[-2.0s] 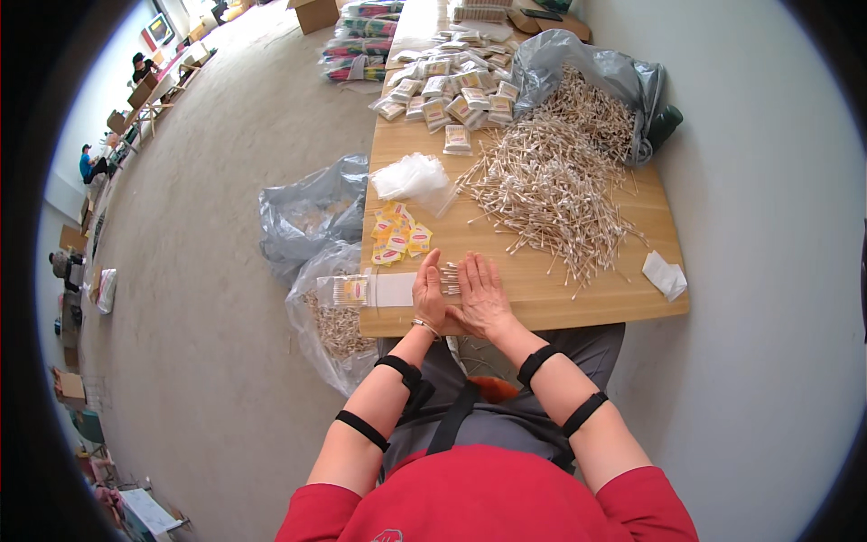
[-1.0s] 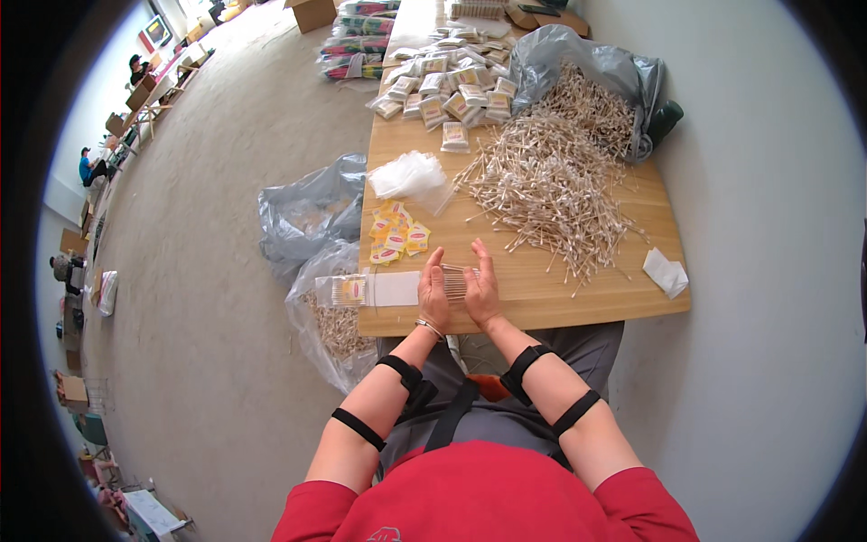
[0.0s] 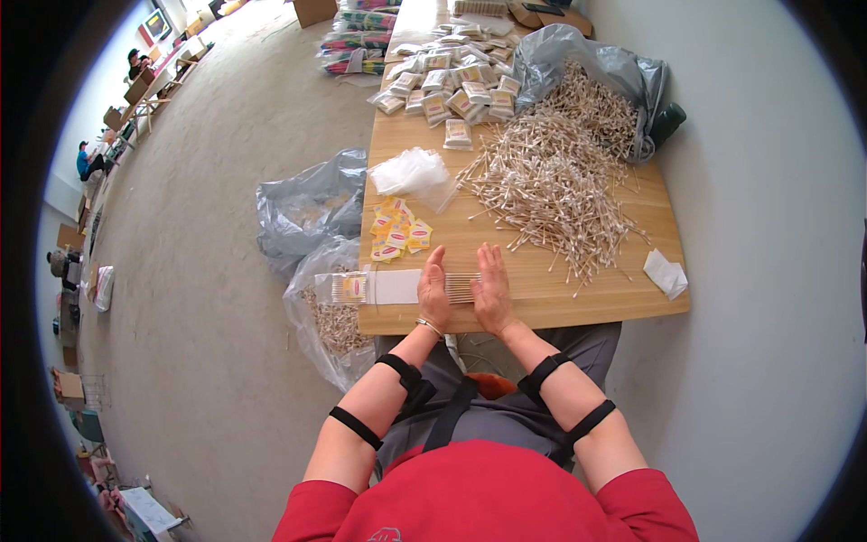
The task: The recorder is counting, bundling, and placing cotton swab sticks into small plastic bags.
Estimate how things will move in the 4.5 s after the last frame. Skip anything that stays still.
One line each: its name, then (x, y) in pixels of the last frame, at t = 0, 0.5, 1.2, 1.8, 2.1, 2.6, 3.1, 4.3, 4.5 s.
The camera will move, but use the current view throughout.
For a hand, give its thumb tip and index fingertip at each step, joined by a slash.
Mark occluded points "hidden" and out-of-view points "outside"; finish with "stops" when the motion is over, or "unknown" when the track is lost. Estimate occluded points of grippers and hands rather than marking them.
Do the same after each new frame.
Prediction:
left hand: (432, 263)/(440, 247) (435, 266)/(442, 250) (428, 267)/(436, 251) (430, 266)/(434, 250) (429, 263)/(434, 248) (430, 262)/(437, 247) (432, 262)/(439, 248) (468, 329)/(455, 291) (469, 330)/(455, 291)
right hand: (476, 276)/(483, 249) (456, 306)/(470, 264) (475, 252)/(473, 230) (458, 257)/(458, 257) (474, 269)/(469, 261) (474, 270)/(479, 246) (452, 311)/(475, 264) (454, 311)/(473, 262) unknown

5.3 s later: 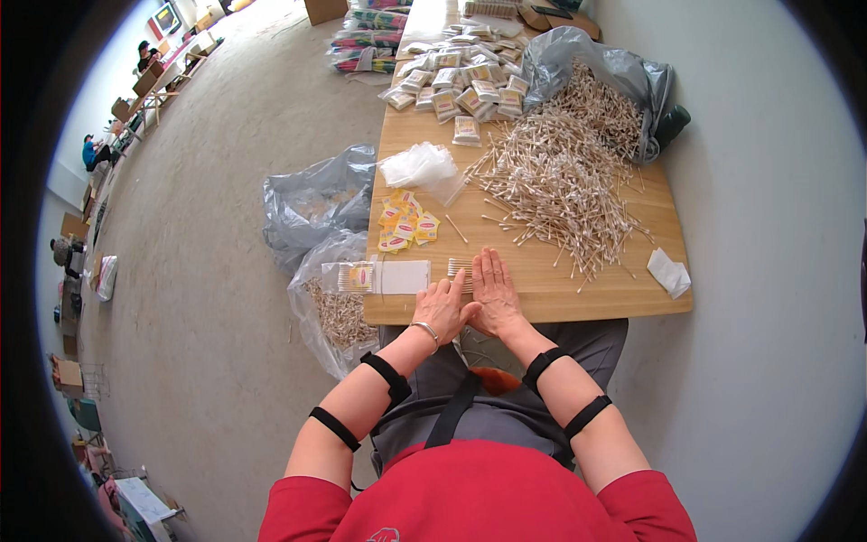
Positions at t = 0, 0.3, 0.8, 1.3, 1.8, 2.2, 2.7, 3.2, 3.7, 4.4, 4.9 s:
bunch of cotton swabs: (465, 274) (465, 275) (466, 275) (466, 275) (462, 278) (462, 277) (428, 275) (397, 276) (398, 277) (385, 277) (376, 279)
small clear plastic bag with yellow label: (352, 276) (352, 276) (352, 276) (352, 276) (352, 276) (352, 276) (352, 276) (352, 276) (352, 276) (371, 282) (364, 281)
left hand: (477, 307)/(460, 271) (477, 308)/(461, 274) (476, 298)/(459, 267) (462, 293)/(459, 262) (460, 293)/(457, 270) (458, 293)/(457, 271) (421, 275)/(416, 254) (378, 262)/(384, 246) (378, 263)/(381, 249) (352, 267)/(360, 269) (346, 263)/(351, 274)
right hand: (468, 301)/(480, 256) (469, 301)/(481, 256) (464, 302)/(479, 257) (456, 305)/(479, 255) (454, 308)/(474, 264) (451, 305)/(472, 265) (419, 294)/(445, 254) (392, 298)/(412, 257) (392, 303)/(412, 261) (375, 304)/(396, 259) (363, 307)/(386, 261)

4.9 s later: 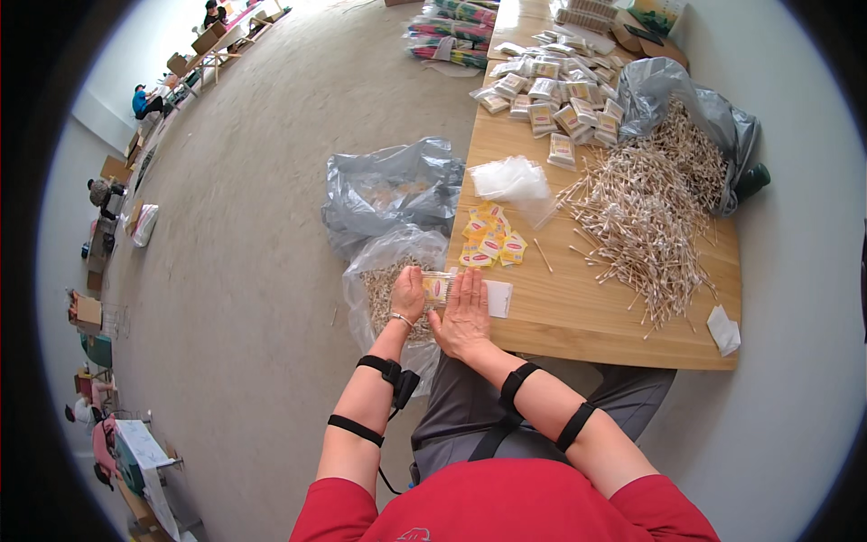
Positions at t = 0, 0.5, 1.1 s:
left hand: (419, 266)/(421, 276) (402, 263)/(425, 258) (407, 264)/(428, 256)
right hand: (431, 314)/(464, 273) (454, 285)/(478, 255) (443, 283)/(460, 257)

